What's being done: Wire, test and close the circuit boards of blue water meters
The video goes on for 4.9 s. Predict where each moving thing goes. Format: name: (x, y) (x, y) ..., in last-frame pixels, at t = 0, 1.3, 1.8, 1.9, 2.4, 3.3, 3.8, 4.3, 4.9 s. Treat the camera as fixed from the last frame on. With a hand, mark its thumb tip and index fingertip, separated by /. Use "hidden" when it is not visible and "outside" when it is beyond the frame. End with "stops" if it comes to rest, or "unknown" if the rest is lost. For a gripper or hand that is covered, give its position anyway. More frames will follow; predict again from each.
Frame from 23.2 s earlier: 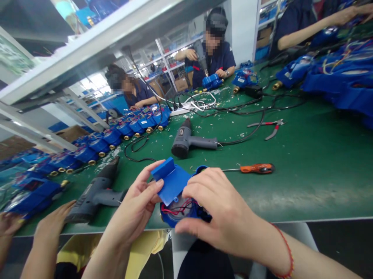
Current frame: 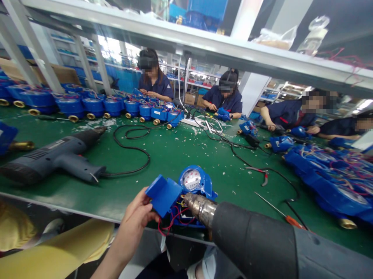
blue plastic meter cover: (163, 195) (162, 201) (163, 199) (162, 200) (162, 203) (161, 199) (163, 202) (162, 202) (170, 204)
left hand: (156, 199)/(158, 190) (158, 194)/(162, 186) (162, 190)/(166, 183) (161, 190)/(167, 183) (156, 193)/(159, 183) (158, 189)/(160, 180) (158, 191)/(162, 186) (158, 198)/(157, 188) (170, 198)/(168, 198)

